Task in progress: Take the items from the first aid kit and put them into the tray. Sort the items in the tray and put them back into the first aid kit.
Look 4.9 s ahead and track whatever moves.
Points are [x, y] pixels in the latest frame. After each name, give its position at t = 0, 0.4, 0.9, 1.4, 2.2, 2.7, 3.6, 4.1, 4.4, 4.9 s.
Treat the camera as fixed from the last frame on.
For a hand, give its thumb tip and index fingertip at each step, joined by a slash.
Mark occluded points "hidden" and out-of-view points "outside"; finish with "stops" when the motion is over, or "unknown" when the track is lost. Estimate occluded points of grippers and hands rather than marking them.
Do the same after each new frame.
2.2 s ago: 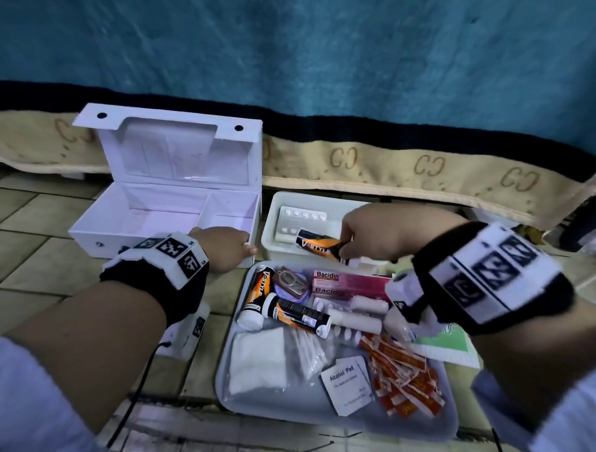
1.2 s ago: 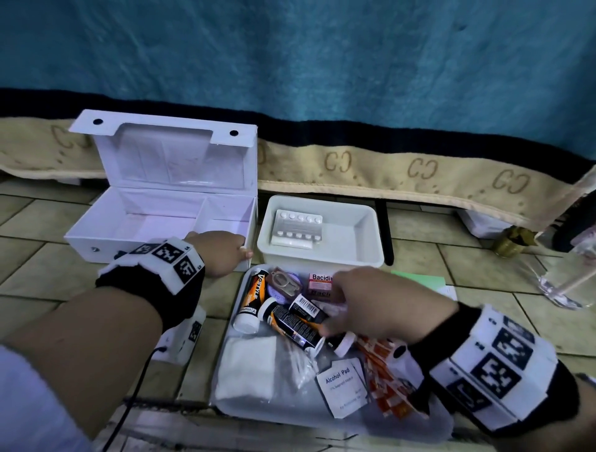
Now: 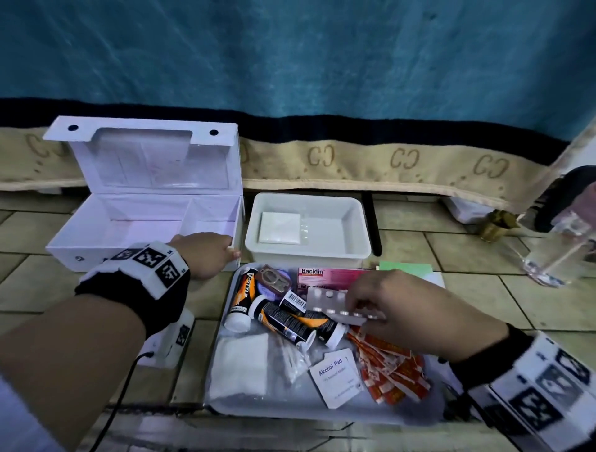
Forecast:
black and orange tube with white cap: [315, 320] [315, 320] [315, 320] [315, 320] [315, 320] [315, 320] [315, 320] [292, 308] [295, 306] [335, 270]
black and orange tube with white cap: [282, 322] [282, 322] [282, 322] [282, 322] [282, 322] [282, 322] [282, 322] [283, 323] [283, 326] [324, 292]
blister pack of round white pills: [337, 305] [338, 293] stops
white gauze pad packet: [280, 228] [280, 228] [278, 225] [260, 266] [223, 365] [226, 362] [255, 369] [263, 369] [264, 370] [286, 360]
left hand: [239, 245]/[221, 258] [238, 246]/[221, 257] [238, 245]/[222, 255] [237, 250]/[222, 259] [240, 247]/[220, 259] [240, 245]/[222, 256] [264, 419]/[261, 376] [257, 379]/[277, 351] [255, 379]/[275, 354] [257, 416]/[286, 377]
right hand: [361, 323]/[343, 312] [322, 240]/[315, 228] [311, 235]/[294, 235] [318, 310]/[292, 270] [246, 408]/[240, 409] [251, 392]/[241, 393] [316, 366]/[319, 343] [285, 341]/[291, 310] [281, 345]/[295, 312] [329, 294]/[336, 276]

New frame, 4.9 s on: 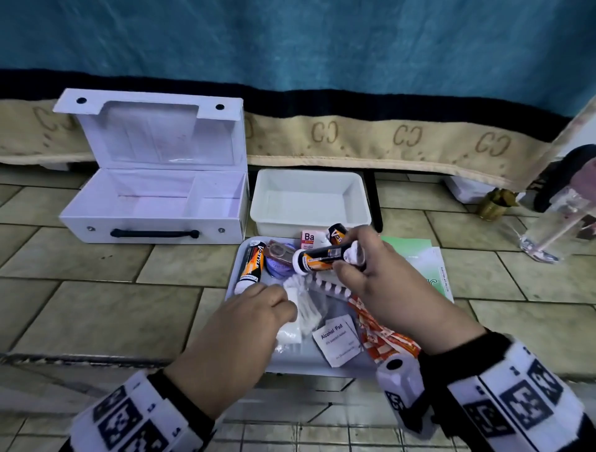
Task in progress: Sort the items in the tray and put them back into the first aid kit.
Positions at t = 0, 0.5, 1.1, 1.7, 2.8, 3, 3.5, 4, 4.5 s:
black and orange tube with white cap: [338, 234] [318, 201] [120, 144] [109, 192] [113, 201] [113, 200] [118, 204] [119, 204] [112, 204]
black and orange tube with white cap: [327, 257] [315, 229] [91, 182] [114, 221] [105, 210] stops
white gauze pad packet: [291, 322] [274, 325] stops
left hand: [263, 372]/[290, 337] [311, 247]/[312, 213] [86, 197]/[83, 173] [101, 205]/[115, 205] [122, 223]/[128, 207] [123, 221]/[127, 208] [123, 219]/[130, 208] [122, 225]/[128, 212] [210, 229]/[222, 205]
right hand: [332, 259]/[338, 242] [322, 226]/[324, 213] [149, 173]/[141, 150] [139, 202]/[122, 190] [147, 200]/[137, 198] [146, 203]/[134, 198] [151, 205]/[139, 203] [141, 187]/[126, 180] [284, 204]/[277, 198]

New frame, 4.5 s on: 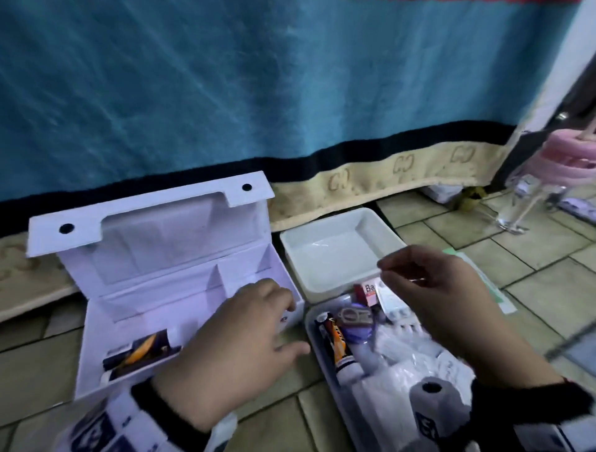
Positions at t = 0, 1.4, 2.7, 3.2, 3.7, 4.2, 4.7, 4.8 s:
black and orange tube with white cap: [337, 348] [339, 319] [90, 320] [112, 340] [127, 341] [146, 350] stops
pink Bacidin box: [369, 292] [390, 280] [184, 297] [176, 311] [176, 315] [168, 318] stops
left hand: [321, 333]/[307, 297] [361, 349]/[339, 292] [141, 344]/[95, 307] [151, 350]/[122, 312] [165, 342]/[122, 322] [157, 386]/[146, 353] [133, 342]/[142, 321] [137, 353]/[145, 333]
right hand: [381, 274]/[377, 272] [430, 267]/[413, 264] [219, 283]/[215, 269] [187, 317]/[167, 286] [195, 312]/[158, 290] [196, 309]/[155, 290] stops

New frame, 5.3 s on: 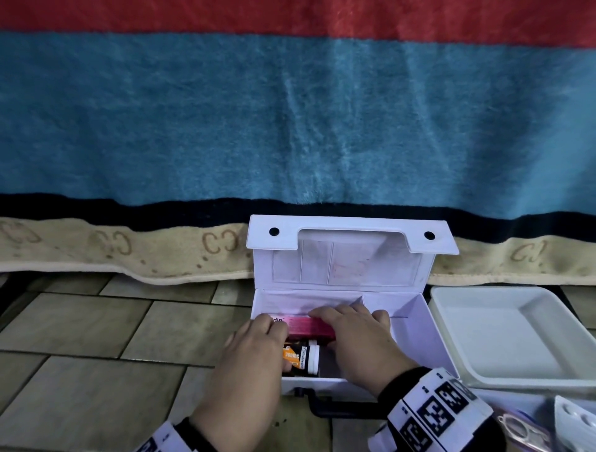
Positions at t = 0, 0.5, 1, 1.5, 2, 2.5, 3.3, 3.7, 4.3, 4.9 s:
black and orange tube with white cap: [296, 357] [284, 352] stops
blister pack of round white pills: [576, 424] [576, 424] [576, 424] outside outside [548, 375] [532, 385] [528, 394] [507, 377] [298, 292]
blister pack of oval white pills: outside outside outside outside outside outside [582, 450] outside outside [376, 293]
left hand: [292, 341]/[298, 319] [286, 336]/[287, 325] [470, 364]/[465, 339] outside/[595, 393] outside/[560, 393] [555, 358]/[546, 373] [538, 363]/[519, 371] [530, 370]/[514, 382] [512, 361]/[502, 361] [280, 279]/[291, 282]
right hand: [335, 336]/[307, 298] [340, 330]/[314, 293] [567, 380]/[546, 313] outside outside outside outside outside outside [355, 314]/[390, 310]

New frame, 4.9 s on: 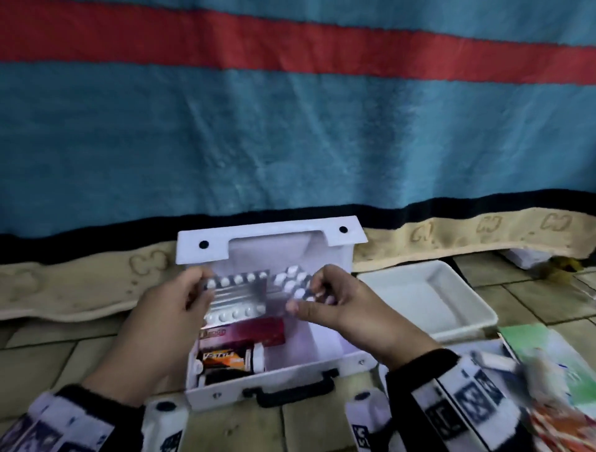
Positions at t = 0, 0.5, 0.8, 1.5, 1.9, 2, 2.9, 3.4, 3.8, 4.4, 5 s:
blister pack of round white pills: [235, 298] [235, 307] [225, 314] [218, 308] [215, 315] [215, 315] [230, 305] stops
blister pack of oval white pills: [300, 284] [279, 286] [256, 300] [222, 318] [218, 323] [218, 323] [229, 315] stops
purple round case with small folding scissors: [428, 384] [428, 384] [428, 384] [428, 384] [428, 384] [428, 384] [428, 384] [428, 384] [441, 389] [434, 389] [349, 338]
left hand: [215, 288]/[224, 289] [211, 297]/[217, 298] [210, 310]/[209, 314] [207, 303]/[211, 305] [209, 307]/[211, 303] [208, 310]/[213, 305] [231, 328]/[231, 331] [346, 336]/[348, 322] [463, 400]/[457, 365] [441, 389]/[433, 361] [376, 359]/[367, 325]
right hand: [283, 306]/[314, 297] [294, 290]/[286, 296] [265, 298]/[249, 306] [255, 321]/[242, 328] [250, 320]/[238, 328] [248, 321]/[235, 328] [283, 302]/[263, 311] [500, 341]/[488, 340] outside/[456, 426] outside/[460, 419] [362, 347]/[344, 318]

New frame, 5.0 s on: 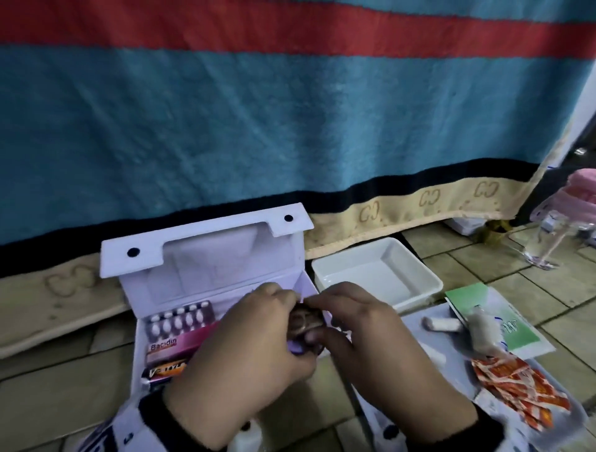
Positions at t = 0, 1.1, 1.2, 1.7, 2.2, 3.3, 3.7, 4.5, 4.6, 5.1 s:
purple round case with small folding scissors: [304, 326] [235, 353] [235, 355] [236, 355] [238, 358] [233, 362] [236, 361] [244, 354] stops
left hand: [325, 345]/[315, 312] [216, 358]/[213, 324] [217, 360]/[213, 330] [218, 360]/[211, 333] [217, 358]/[213, 323] [213, 359]/[211, 329] [216, 358]/[212, 320] [231, 343]/[225, 308] [254, 339]/[249, 305] [381, 376]/[377, 345]
right hand: [310, 335]/[291, 308] [247, 338]/[237, 336] [250, 340]/[236, 341] [245, 339]/[228, 327] [234, 351]/[232, 339] [226, 358]/[230, 351] [231, 358]/[237, 342] [300, 290]/[294, 293] [336, 287]/[330, 285] [501, 394]/[498, 389]

